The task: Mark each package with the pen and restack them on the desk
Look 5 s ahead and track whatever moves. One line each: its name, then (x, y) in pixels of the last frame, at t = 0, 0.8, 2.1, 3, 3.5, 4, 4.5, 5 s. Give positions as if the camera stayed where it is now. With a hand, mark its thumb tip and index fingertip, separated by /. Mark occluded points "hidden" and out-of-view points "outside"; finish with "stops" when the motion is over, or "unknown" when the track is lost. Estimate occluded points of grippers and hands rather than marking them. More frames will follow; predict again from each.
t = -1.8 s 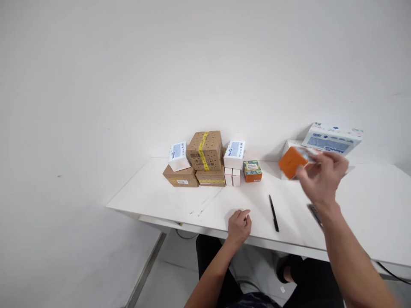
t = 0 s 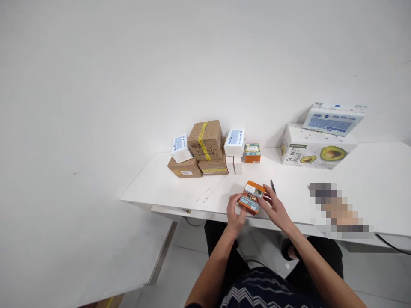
black pen: (273, 187) (273, 187) (273, 187) (273, 187) (274, 190) (278, 195) (274, 186) (256, 178)
left hand: (244, 207)/(242, 195) (245, 217)/(240, 200) (235, 189)/(236, 183) (249, 202)/(242, 185) (254, 202)/(242, 188) (249, 207)/(245, 198) (251, 206)/(252, 200) (251, 206)/(252, 199)
right hand: (260, 199)/(261, 185) (265, 200)/(264, 188) (260, 203)/(258, 198) (264, 198)/(264, 210) (269, 195)/(271, 190) (277, 193)/(272, 190) (267, 181)/(266, 187) (246, 182)/(248, 185)

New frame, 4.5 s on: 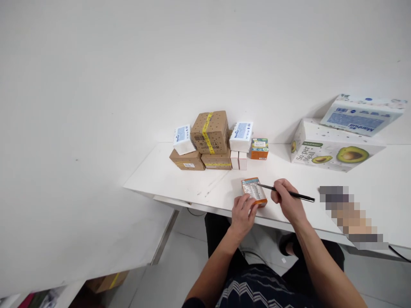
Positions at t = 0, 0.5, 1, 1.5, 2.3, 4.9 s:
black pen: (287, 192) (268, 180) (260, 183) (258, 183) (273, 191) (275, 190)
smartphone with patterned case: (351, 216) (351, 216) (351, 216) (351, 216) (351, 216) (257, 206)
right hand: (275, 182)/(273, 188) (251, 181)/(253, 184) (249, 183)/(245, 184) (248, 183)/(246, 185) (280, 189)/(269, 180) (262, 195)/(242, 194)

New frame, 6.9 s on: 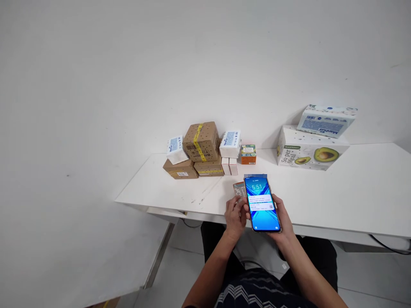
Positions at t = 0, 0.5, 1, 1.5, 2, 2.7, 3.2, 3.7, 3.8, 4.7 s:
small orange printed box: (241, 191) (244, 195) (240, 191) (250, 149) (248, 144) stops
smartphone with patterned case: (262, 204) (318, 204) (324, 206) (331, 209) stops
white and blue tissue pack: (327, 121) (327, 121) (327, 121) (327, 121) (327, 121) (324, 120) (248, 176) (236, 197) stops
left hand: (243, 207)/(245, 200) (248, 205)/(246, 202) (247, 203)/(243, 192) (256, 157)/(255, 149) (285, 139)/(288, 126) (314, 128)/(323, 111) (251, 189)/(236, 172) (238, 210)/(219, 190) (235, 211)/(214, 190) (241, 206)/(228, 188)
right hand: (268, 194)/(252, 192) (311, 204)/(316, 195) unknown

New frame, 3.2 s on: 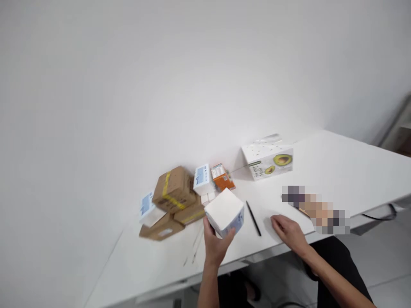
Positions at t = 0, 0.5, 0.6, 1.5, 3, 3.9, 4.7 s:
black pen: (254, 218) (254, 218) (254, 218) (250, 218) (254, 219) (245, 218) (232, 219)
white and blue tissue pack: (225, 213) (225, 239) (223, 240) (223, 243) (241, 238) (239, 240) (235, 241)
left hand: (231, 227)/(213, 213) (231, 257)/(207, 239) (228, 260)/(200, 243) (231, 250)/(212, 234) (222, 243)/(221, 230) (243, 249)/(235, 240) (243, 242)/(238, 235)
right hand: (273, 222)/(271, 223) (265, 236)/(264, 234) (257, 244)/(251, 232) (242, 232)/(235, 221) (248, 231)/(249, 222) (236, 219)/(238, 218) (227, 224)/(230, 227)

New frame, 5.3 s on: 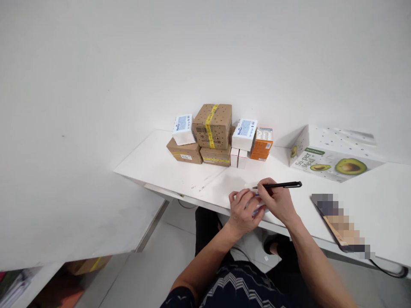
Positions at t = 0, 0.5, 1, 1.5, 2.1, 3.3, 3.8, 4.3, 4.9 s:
black pen: (277, 186) (285, 189) (297, 205) stops
smartphone with patterned case: (339, 223) (339, 223) (339, 223) (339, 224) (327, 215) (267, 217) (268, 216) (269, 215) (288, 215)
white and blue tissue pack: (253, 200) (255, 202) (266, 203) (275, 201) (269, 200) hidden hidden hidden (265, 194)
right hand: (259, 185)/(259, 190) (259, 186)/(260, 190) (290, 195)/(284, 185) (303, 205)/(306, 193) (324, 218)/(336, 212) (279, 208)/(271, 210) (279, 208)/(263, 203) (280, 206)/(259, 198) (306, 210)/(282, 200)

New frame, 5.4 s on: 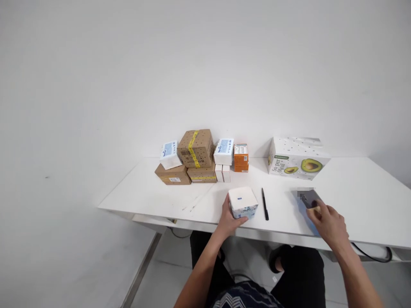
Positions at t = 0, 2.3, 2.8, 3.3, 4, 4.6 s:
black pen: (265, 204) (265, 204) (265, 204) hidden hidden (275, 209)
smartphone with patterned case: (313, 206) (320, 217) stops
white and blue tissue pack: (243, 204) (243, 172) stops
white avocado-print box: (297, 158) (237, 215) (236, 207) (238, 210) (237, 205) (239, 203)
right hand: (310, 210)/(315, 202) (264, 201)/(260, 192) (262, 225)/(262, 202) (263, 228)/(261, 213) (274, 205)/(265, 199) (275, 207)/(270, 202)

